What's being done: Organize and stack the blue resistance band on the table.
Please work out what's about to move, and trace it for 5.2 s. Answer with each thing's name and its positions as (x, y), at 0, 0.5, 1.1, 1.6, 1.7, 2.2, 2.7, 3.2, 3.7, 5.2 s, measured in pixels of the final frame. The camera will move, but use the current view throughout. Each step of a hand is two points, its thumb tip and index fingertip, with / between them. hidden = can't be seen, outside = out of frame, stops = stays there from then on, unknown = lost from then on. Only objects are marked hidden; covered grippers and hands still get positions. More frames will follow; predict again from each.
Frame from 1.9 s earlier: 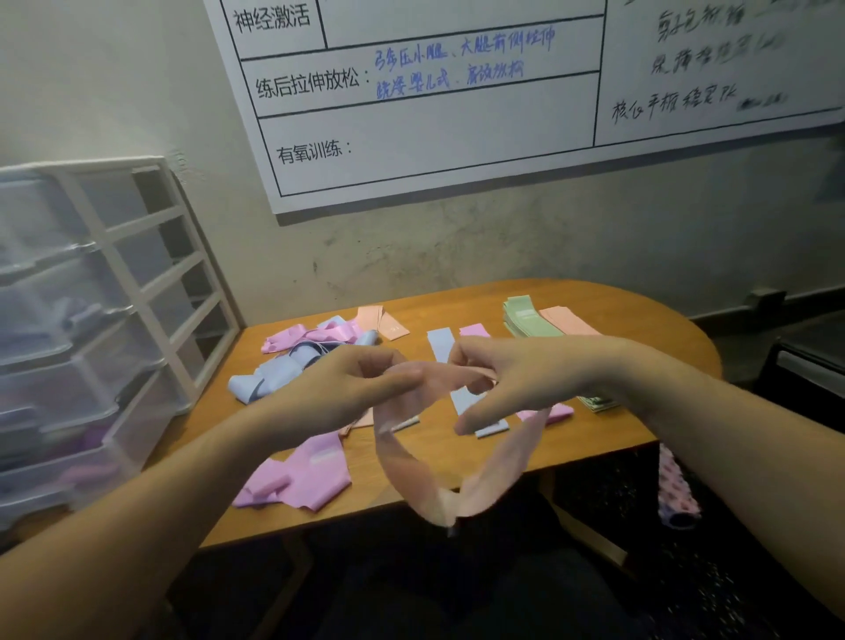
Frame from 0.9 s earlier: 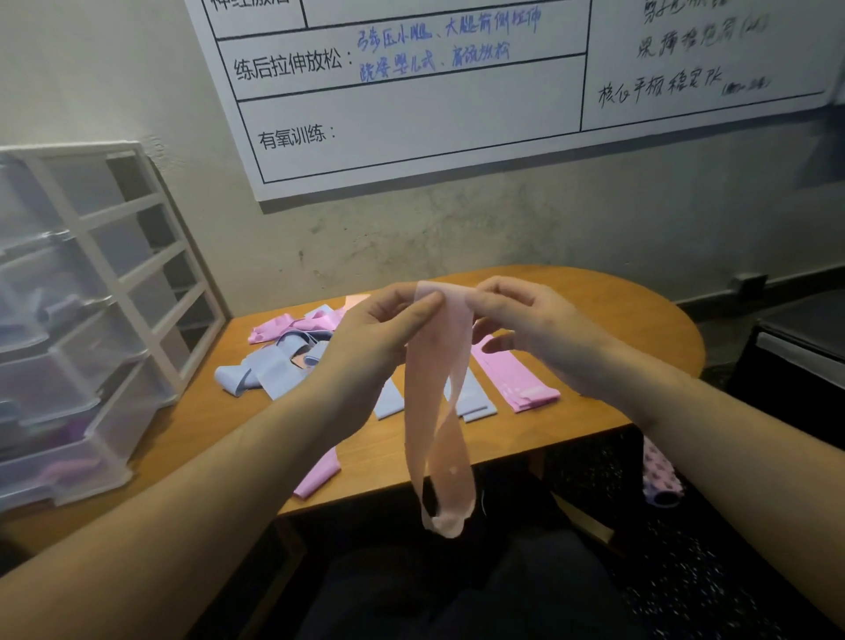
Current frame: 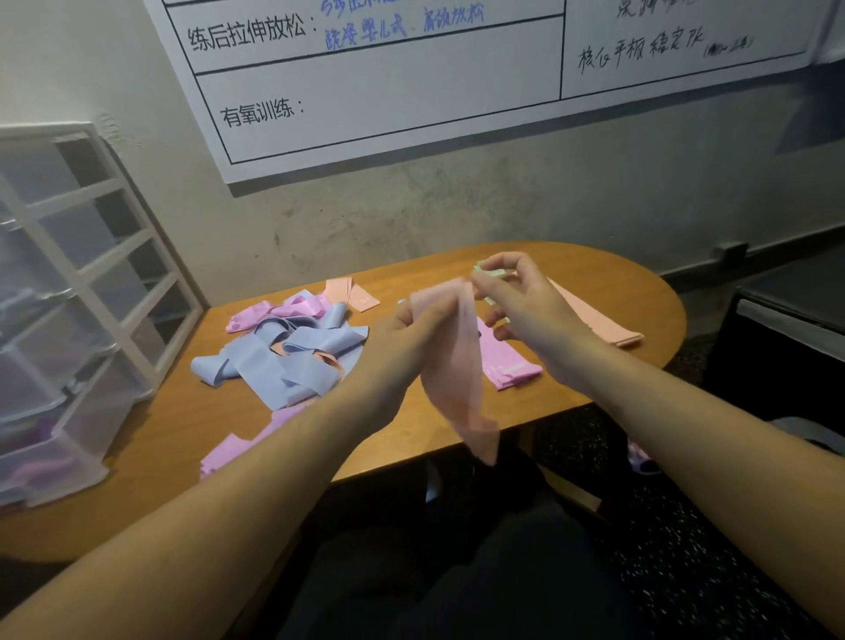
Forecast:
peach-pink resistance band: (456, 363) (401, 348) (405, 366) (402, 364) (401, 358) (408, 338) (397, 352) (450, 296) (521, 264) (575, 310)
left hand: (460, 290)/(462, 300) (365, 301)/(382, 312) (363, 305)/(381, 314) (333, 334)/(343, 336) (337, 337)/(344, 336) (342, 326)/(340, 318) (345, 313)/(339, 300) (424, 273)/(425, 255) (494, 227)/(503, 223) (548, 275)/(557, 269)
right hand: (472, 274)/(480, 269) (446, 441)/(429, 396) (443, 443)/(443, 429) (452, 404)/(452, 395) (458, 377)/(462, 371) (493, 344)/(497, 318) (471, 392)/(468, 387) (486, 356)/(493, 335) (537, 282)/(533, 293) (589, 305)/(595, 292)

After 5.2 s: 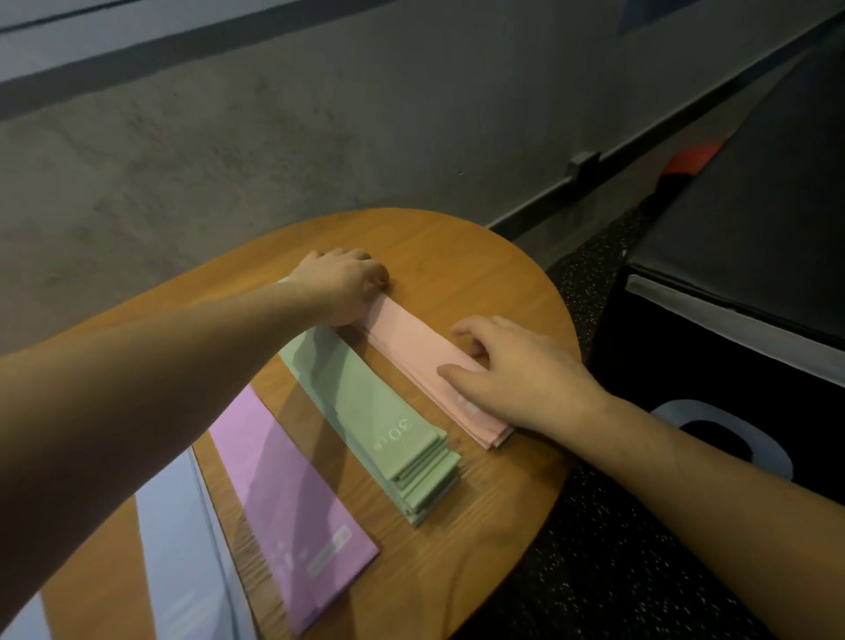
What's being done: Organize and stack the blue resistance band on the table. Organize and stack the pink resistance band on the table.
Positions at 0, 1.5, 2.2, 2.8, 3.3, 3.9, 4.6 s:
left hand: (375, 285)/(389, 268) outside outside outside outside outside outside
right hand: (438, 362)/(445, 321) outside outside outside outside outside outside

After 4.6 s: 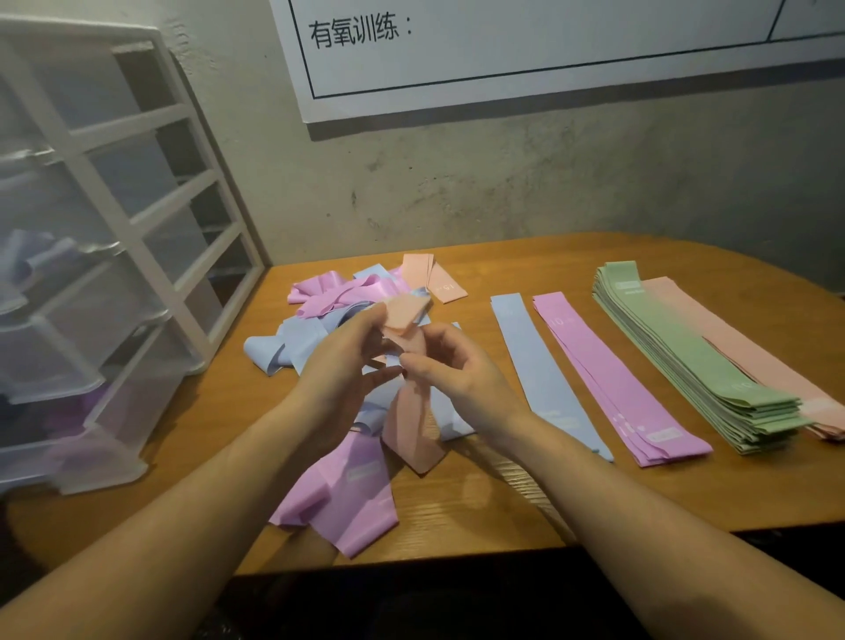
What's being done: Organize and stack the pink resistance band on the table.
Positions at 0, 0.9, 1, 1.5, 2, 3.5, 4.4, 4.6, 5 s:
peach-pink resistance band: (412, 389) (412, 395) (415, 407) (473, 357) (600, 327) (742, 345) (720, 329) stops
left hand: (381, 307)/(411, 315) (365, 313)/(380, 320) (366, 309)/(381, 315) (435, 308)/(459, 289) (532, 260)/(537, 250) (690, 264)/(696, 255) (699, 266)/(711, 248) (695, 273)/(693, 261) (515, 342)/(510, 335)
right hand: (402, 354)/(400, 336) (404, 364)/(417, 376) (399, 381)/(412, 399) (469, 338)/(464, 354) (602, 335)/(592, 339) (786, 371)/(794, 368) (800, 336)/(797, 332) (769, 320)/(759, 318) (598, 344)/(590, 341)

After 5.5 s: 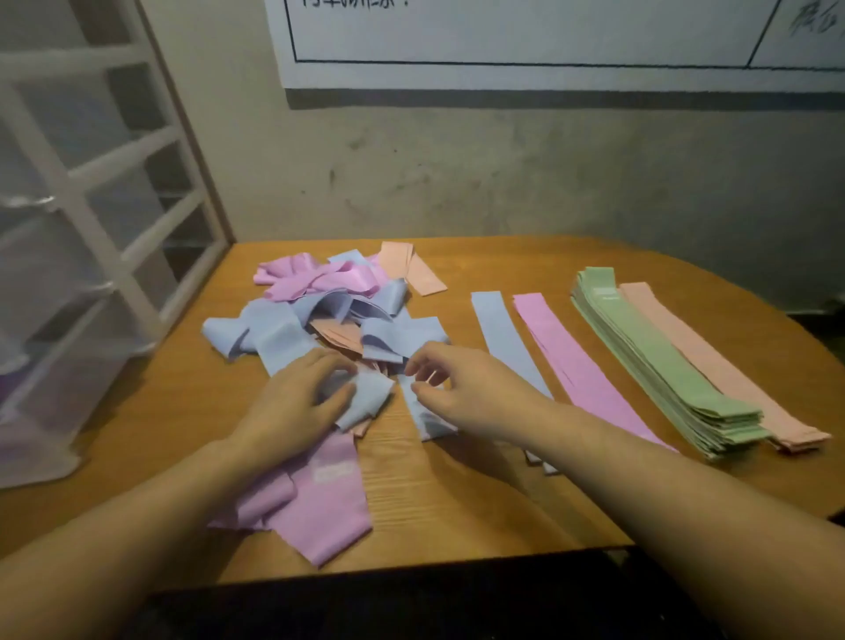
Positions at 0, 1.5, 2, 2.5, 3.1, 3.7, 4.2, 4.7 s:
peach-pink resistance band: (341, 335) (324, 335) (347, 338) (375, 318) (430, 320) (543, 340) (706, 377) (842, 325)
left hand: (354, 386)/(356, 375) (332, 345)/(321, 314) (322, 336)/(340, 321) (348, 339)/(345, 336) (354, 274)/(367, 272) (442, 223)/(436, 245) (555, 261)/(550, 263) (663, 236)/(658, 236)
right hand: (413, 381)/(406, 373) (334, 323)/(336, 329) (339, 307)/(334, 311) (390, 294)/(390, 302) (462, 299)/(454, 330) (521, 339)/(509, 360) (636, 358)/(619, 370) (761, 350)/(745, 360)

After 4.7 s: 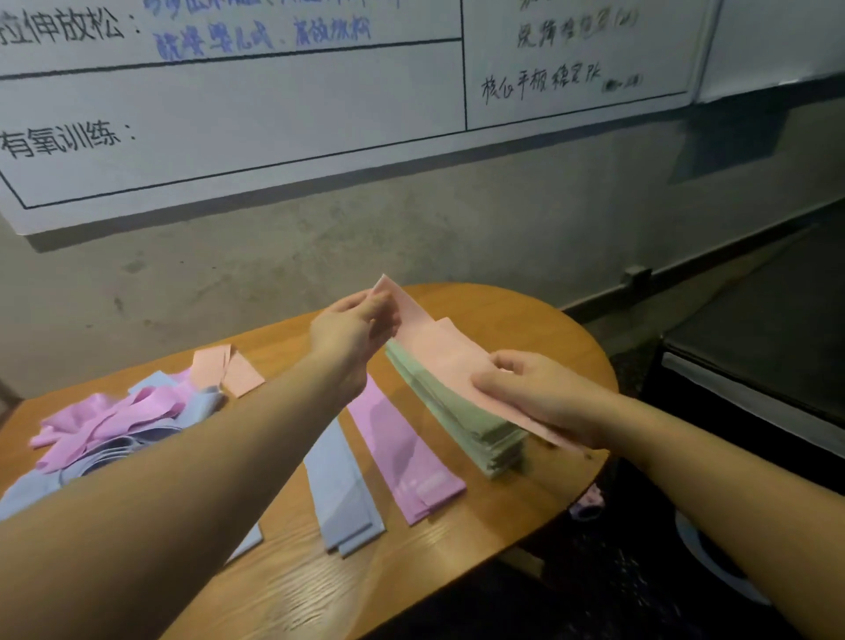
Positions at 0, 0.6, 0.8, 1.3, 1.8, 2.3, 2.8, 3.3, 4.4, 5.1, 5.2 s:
peach-pink resistance band: (456, 359) (494, 347) (492, 354) (497, 365) (499, 368) (443, 366) stops
peach-pink resistance band: (145, 524) (145, 524) (145, 524) (145, 524) (145, 524) (145, 524) (145, 524) (145, 524) (125, 520) (122, 528) (125, 511)
left hand: (388, 295)/(388, 295) (435, 296)/(438, 296) (440, 300)/(440, 304) (447, 308)/(449, 308) (454, 317)/(457, 309) (459, 323)/(460, 317) (323, 385)/(325, 381) (135, 503)/(150, 489) (93, 533)/(105, 524) (113, 480)/(129, 487) (121, 481)/(131, 494)
right hand: (474, 374)/(471, 384) (512, 358)/(517, 363) (510, 370)/(520, 373) (519, 381)/(531, 381) (514, 384)/(522, 369) (512, 377)/(516, 357) (389, 383)/(385, 368) (215, 483)/(210, 471) (133, 512)/(130, 506) (131, 502)/(137, 484) (139, 477)/(146, 461)

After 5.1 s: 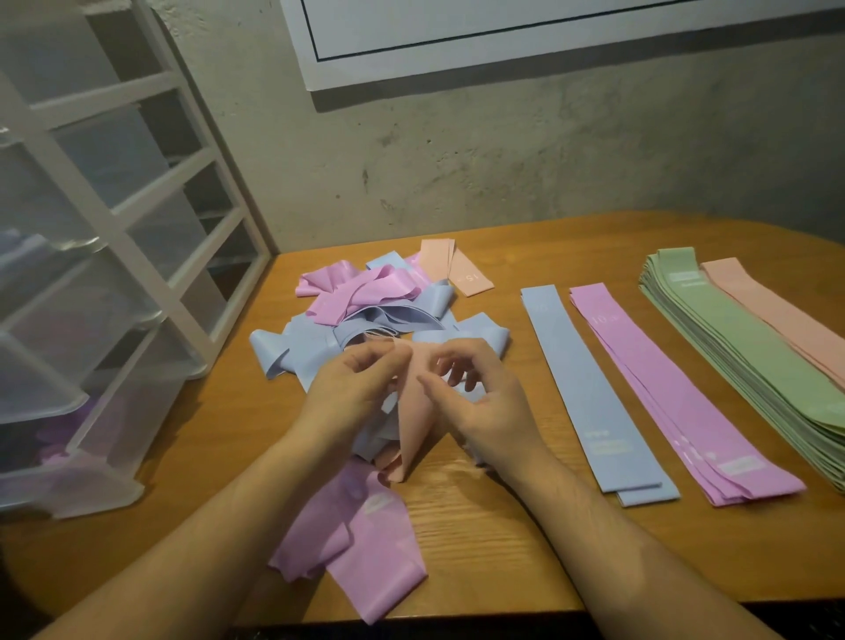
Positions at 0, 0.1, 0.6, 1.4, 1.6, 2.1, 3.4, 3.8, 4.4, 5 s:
peach-pink resistance band: (415, 396) (422, 383) (445, 388) (450, 378) (451, 366) (462, 349) outside outside outside (826, 362)
left hand: (406, 349)/(415, 359) (418, 353)/(420, 367) (450, 381)/(432, 389) (434, 340)/(423, 295) (420, 334)/(406, 282) (397, 294)/(379, 273) (724, 236)/(736, 208) (748, 228)/(782, 196) (767, 237)/(790, 231) (760, 287)/(781, 280)
right hand: (424, 375)/(430, 359) (440, 355)/(440, 341) (455, 350)/(454, 353) (462, 348)/(442, 349) (468, 338)/(441, 339) (472, 329)/(467, 365) outside outside outside outside

